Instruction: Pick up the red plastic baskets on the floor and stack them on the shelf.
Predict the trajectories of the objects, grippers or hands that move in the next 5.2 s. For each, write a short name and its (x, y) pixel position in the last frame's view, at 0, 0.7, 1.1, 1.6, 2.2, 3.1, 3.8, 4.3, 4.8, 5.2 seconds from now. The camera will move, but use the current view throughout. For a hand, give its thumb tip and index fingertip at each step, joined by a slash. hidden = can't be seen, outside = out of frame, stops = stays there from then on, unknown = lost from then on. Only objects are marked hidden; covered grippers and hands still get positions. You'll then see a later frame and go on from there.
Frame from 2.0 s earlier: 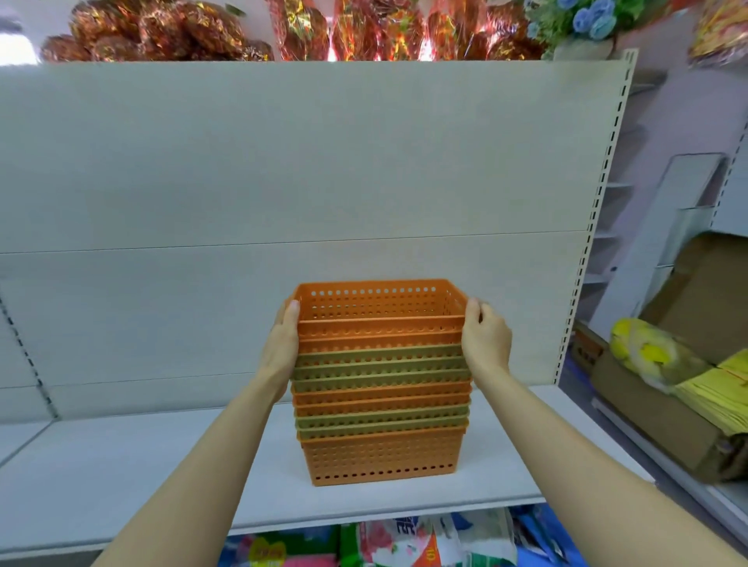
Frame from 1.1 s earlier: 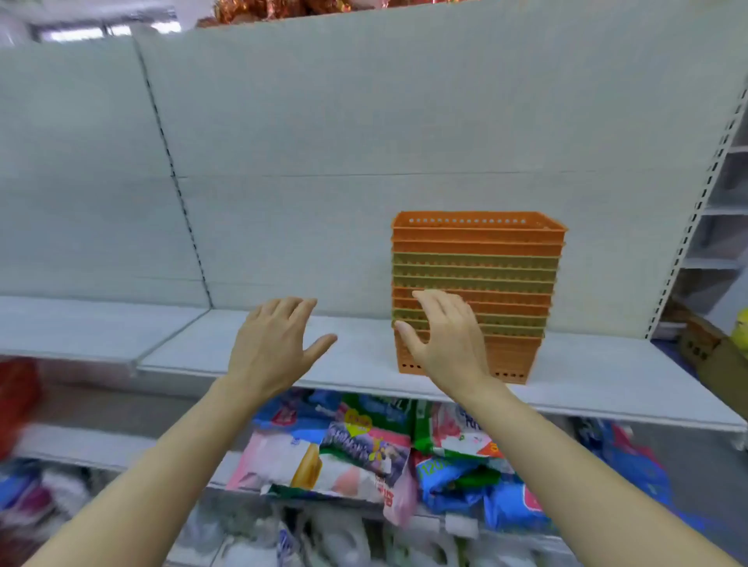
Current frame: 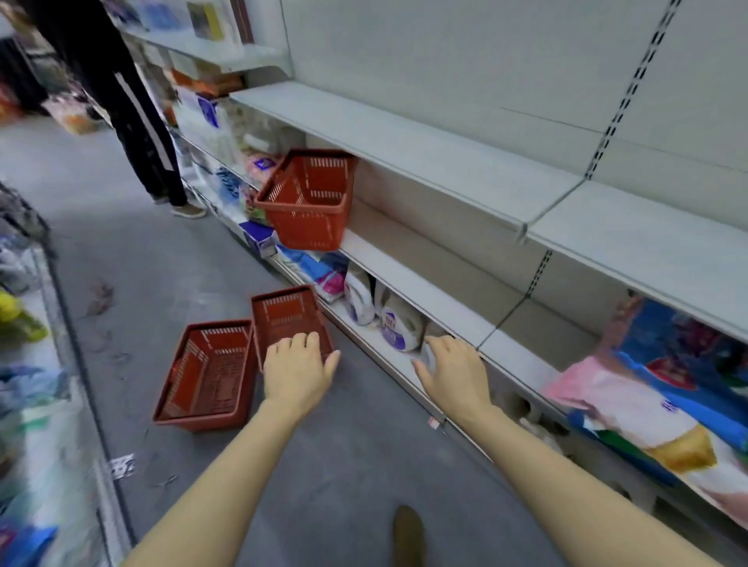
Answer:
red plastic shopping basket: (307, 199) (307, 199) (310, 191) (305, 210) (294, 238) (272, 212) (585, 157) outside outside outside
left hand: (331, 360)/(306, 360) (273, 252)/(260, 256) (286, 194)/(262, 212) (268, 216)/(243, 214) (227, 235)/(221, 208) (186, 172)/(179, 138) (452, 76)/(448, 33) (705, 101)/(704, 71) (726, 136)/outside (733, 128)/(743, 120)
right hand: (417, 368)/(430, 357) (348, 243)/(356, 238) (331, 206)/(340, 206) (335, 212)/(345, 210) (360, 212)/(362, 210) (357, 236)/(368, 220) outside outside outside outside

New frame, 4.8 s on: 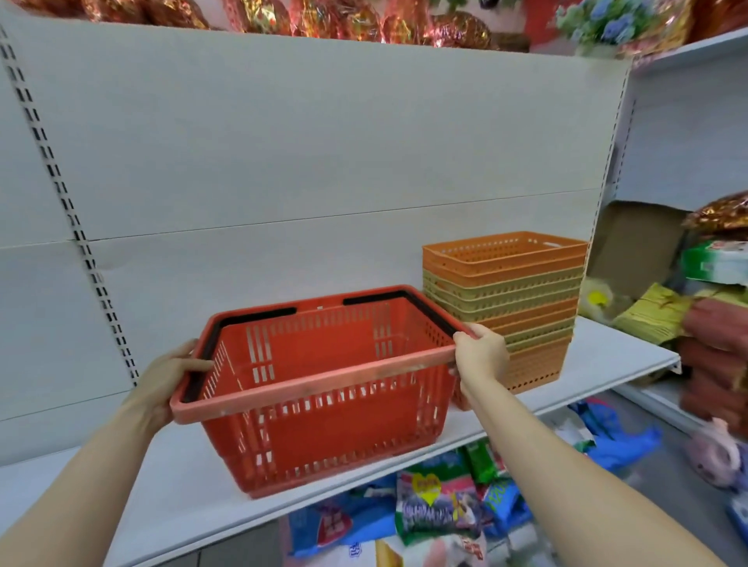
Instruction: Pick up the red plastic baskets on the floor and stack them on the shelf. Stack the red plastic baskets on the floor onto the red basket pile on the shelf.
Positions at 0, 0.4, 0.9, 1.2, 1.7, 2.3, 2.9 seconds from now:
red plastic shopping basket: (327, 388) (327, 383) (342, 413) stops
left hand: (210, 374)/(220, 350) (210, 366)/(216, 352) (189, 397)/(141, 356) outside unknown
right hand: (463, 334)/(458, 324) (457, 323)/(454, 319) (336, 379)/(353, 342) outside/(175, 501) outside outside outside

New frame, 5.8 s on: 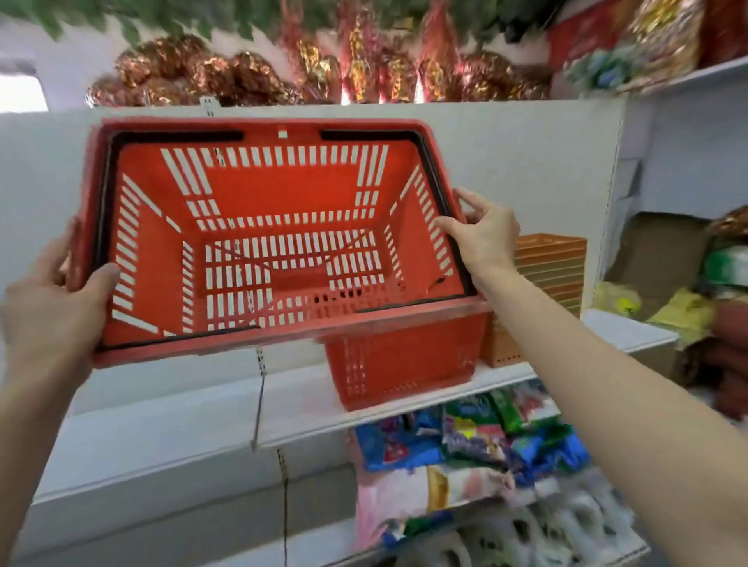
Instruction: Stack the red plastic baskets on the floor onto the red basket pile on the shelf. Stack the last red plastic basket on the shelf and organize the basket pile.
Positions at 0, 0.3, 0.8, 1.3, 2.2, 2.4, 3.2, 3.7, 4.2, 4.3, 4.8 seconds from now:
red plastic shopping basket: (278, 240) (371, 205) (416, 237) (407, 275) (418, 280) (341, 331) stops
left hand: (117, 281)/(61, 240) (241, 219)/(208, 181) (299, 240)/(279, 219) (305, 300)/(300, 299) (339, 288)/(313, 294) (348, 310)/(313, 301) outside outside unknown
right hand: (433, 220)/(451, 190) (477, 192)/(495, 170) (481, 213)/(484, 196) (468, 255)/(472, 248) (463, 278)/(471, 287) (455, 284)/(459, 273) outside/(247, 555) outside outside outside outside

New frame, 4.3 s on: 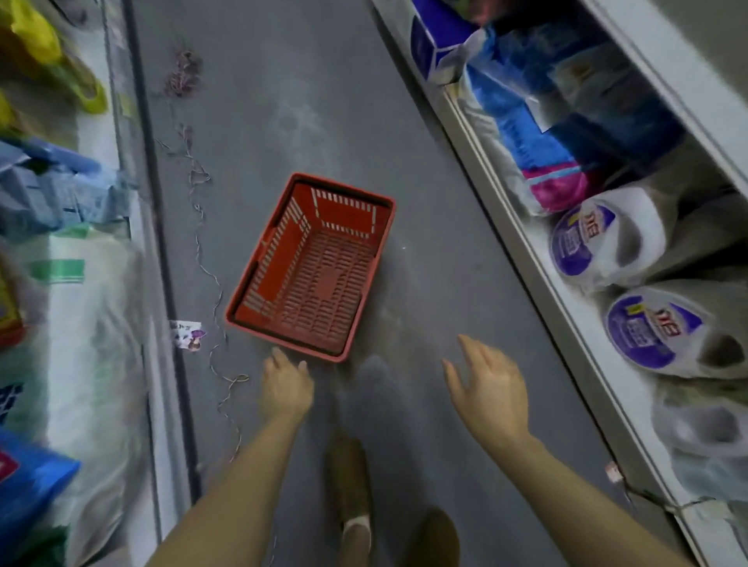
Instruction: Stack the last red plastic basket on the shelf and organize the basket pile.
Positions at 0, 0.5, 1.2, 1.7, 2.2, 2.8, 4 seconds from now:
bright red plastic shopping basket: (313, 267) (311, 267) (334, 239) (483, 101) hidden hidden hidden
left hand: (301, 362)/(272, 350) (308, 343)/(264, 346) (240, 310)/(198, 261) (240, 115)/outside unknown
right hand: (449, 361)/(463, 343) (414, 339)/(423, 330) (464, 255)/(489, 225) outside unknown

